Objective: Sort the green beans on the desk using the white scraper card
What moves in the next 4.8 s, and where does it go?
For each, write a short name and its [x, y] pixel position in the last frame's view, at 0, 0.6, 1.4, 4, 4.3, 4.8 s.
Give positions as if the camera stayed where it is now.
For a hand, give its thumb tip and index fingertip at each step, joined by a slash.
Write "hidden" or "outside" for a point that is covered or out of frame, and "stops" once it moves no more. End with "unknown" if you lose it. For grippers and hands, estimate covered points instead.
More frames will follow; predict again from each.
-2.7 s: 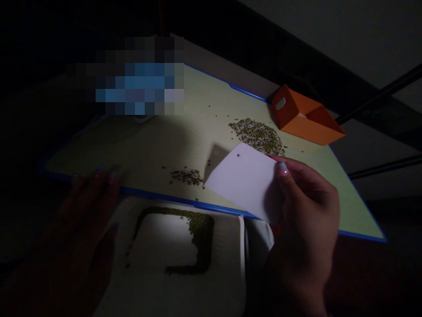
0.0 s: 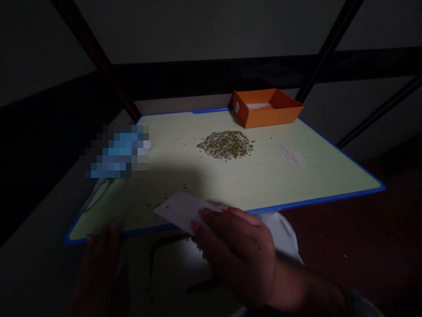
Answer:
white scraper card: [187, 215] [185, 204] [169, 190] [258, 150] [252, 151] [255, 154]
right hand: [202, 229]/[193, 233] [206, 225]/[190, 219] [172, 216]/[163, 197] [274, 150]/[261, 147] [269, 150]/[256, 147] [273, 151]/[259, 151]

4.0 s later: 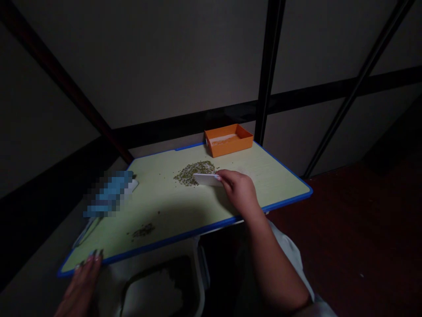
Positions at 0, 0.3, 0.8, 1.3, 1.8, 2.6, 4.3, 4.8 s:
white scraper card: [209, 180] [205, 181] [206, 183] [205, 181] [206, 184] [202, 184] [226, 175] [257, 160]
right hand: [219, 178]/[212, 177] [216, 179]/[209, 177] [217, 179]/[210, 180] [215, 178]/[209, 176] [216, 180]/[208, 179] [213, 180]/[206, 181] [234, 181]/[229, 181] [271, 161]/[267, 159]

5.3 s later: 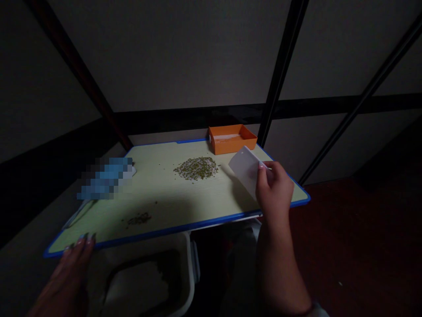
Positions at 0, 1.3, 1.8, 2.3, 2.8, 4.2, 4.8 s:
white scraper card: [247, 172] [168, 205] [194, 196] [190, 198] [189, 202] [196, 196] [178, 206]
small cluster of green beans and grains: [139, 218] [144, 218] [148, 214] [148, 214] [148, 214] [148, 214] [141, 216]
left hand: [84, 279]/[86, 244] [89, 293]/[93, 257] [88, 290]/[89, 256] [89, 288]/[88, 255] [88, 288]/[88, 254] [90, 286]/[90, 253] [90, 284]/[90, 253]
right hand: [260, 166]/[257, 169] [178, 190]/[178, 188] [200, 179]/[203, 179] [197, 183]/[197, 182] [197, 186]/[195, 185] [203, 180]/[206, 180] [187, 189]/[186, 188]

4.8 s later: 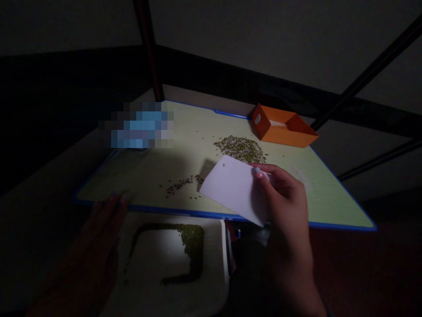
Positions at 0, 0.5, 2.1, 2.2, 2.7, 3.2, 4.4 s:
white scraper card: [234, 188] [233, 187] [180, 221] [184, 218] [219, 190] [253, 184] [240, 185]
right hand: [254, 171]/[249, 169] [251, 171]/[248, 170] [195, 248]/[173, 238] [191, 249]/[176, 239] [244, 223]/[224, 204] [271, 200]/[270, 176] [260, 198]/[254, 178]

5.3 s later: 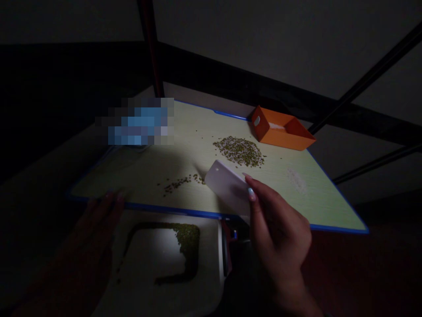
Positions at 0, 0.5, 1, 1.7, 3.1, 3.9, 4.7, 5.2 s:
white scraper card: [230, 188] [228, 188] [224, 191] [221, 202] [226, 191] [218, 195] [263, 191] [183, 217]
right hand: [250, 200]/[241, 180] [248, 200]/[239, 181] [244, 200]/[236, 183] [244, 209]/[237, 191] [247, 192]/[240, 179] [238, 180]/[233, 176] [280, 196]/[282, 179] [193, 244]/[178, 237]

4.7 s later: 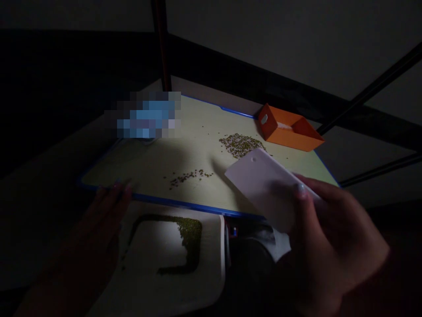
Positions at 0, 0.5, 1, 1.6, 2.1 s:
white scraper card: [270, 188] [192, 208] [201, 202] [212, 202] [218, 195]
right hand: [288, 194]/[291, 176] [202, 235]/[186, 227] [207, 232]/[193, 222] [214, 235]/[204, 215] [222, 226]/[210, 211]

